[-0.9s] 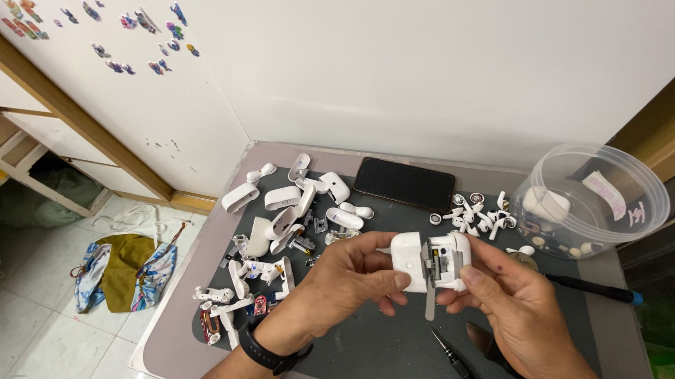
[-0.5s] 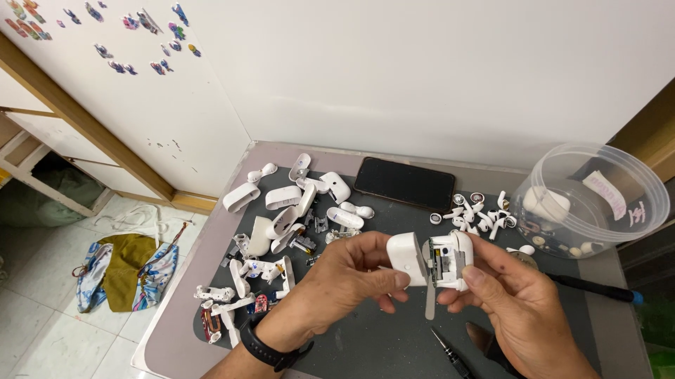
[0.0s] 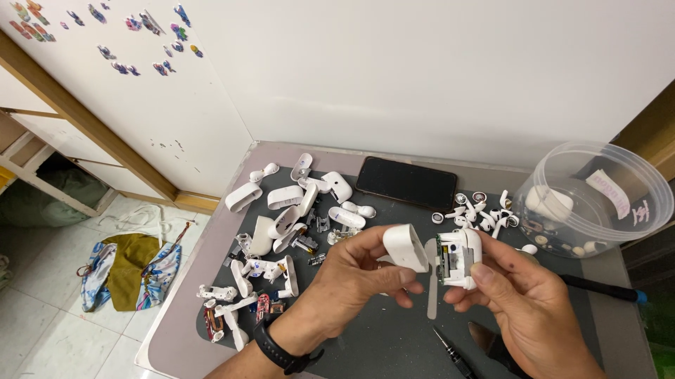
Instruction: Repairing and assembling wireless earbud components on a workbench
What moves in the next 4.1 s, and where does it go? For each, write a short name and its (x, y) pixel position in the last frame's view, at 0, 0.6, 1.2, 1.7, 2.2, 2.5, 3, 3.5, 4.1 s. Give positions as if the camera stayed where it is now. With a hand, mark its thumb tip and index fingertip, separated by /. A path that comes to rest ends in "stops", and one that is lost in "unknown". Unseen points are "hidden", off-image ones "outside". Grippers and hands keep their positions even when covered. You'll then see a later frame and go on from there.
white earbud case outer shell: (405, 248) (409, 251) (411, 249) (416, 254) (422, 260) (424, 262) stops
earbud case inner assembly with lid: (459, 258) (464, 254) (464, 255) (452, 261) (454, 262) (453, 263) (451, 268) (449, 273) (458, 273)
left hand: (413, 277)/(420, 237) (411, 273)/(420, 239) (392, 253)/(417, 231) (414, 268)/(410, 219) (420, 276)/(423, 238) (422, 277)/(423, 239) (425, 282)/(425, 240) (422, 277)/(426, 236) (421, 276)/(424, 234)
right hand: (478, 271)/(470, 233) (483, 269)/(477, 232) (483, 268)/(476, 231) (470, 274)/(465, 236) (467, 276)/(459, 238) (462, 278)/(457, 237) (450, 284)/(447, 238) (453, 282)/(442, 239) (453, 289)/(451, 245)

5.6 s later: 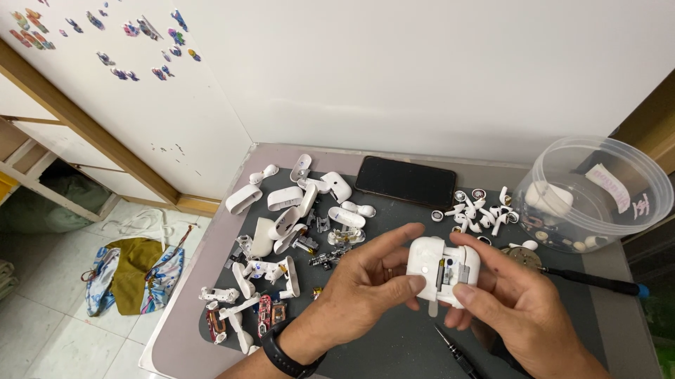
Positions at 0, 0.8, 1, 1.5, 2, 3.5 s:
white earbud case outer shell: (424, 265) (418, 259) (422, 260) (430, 270) (432, 285) (431, 309)
earbud case inner assembly with lid: (461, 275) (460, 270) (461, 271) (456, 274) (456, 285) (442, 292)
left hand: (419, 282)/(423, 227) (412, 269)/(415, 221) (416, 276)/(419, 225) (426, 288)/(429, 236) (439, 301)/(439, 255) (429, 307)/(437, 274)
right hand: (460, 290)/(452, 240) (461, 288)/(457, 235) (461, 288)/(458, 236) (449, 292)/(447, 237) (423, 328)/(442, 233) (431, 319)/(440, 274)

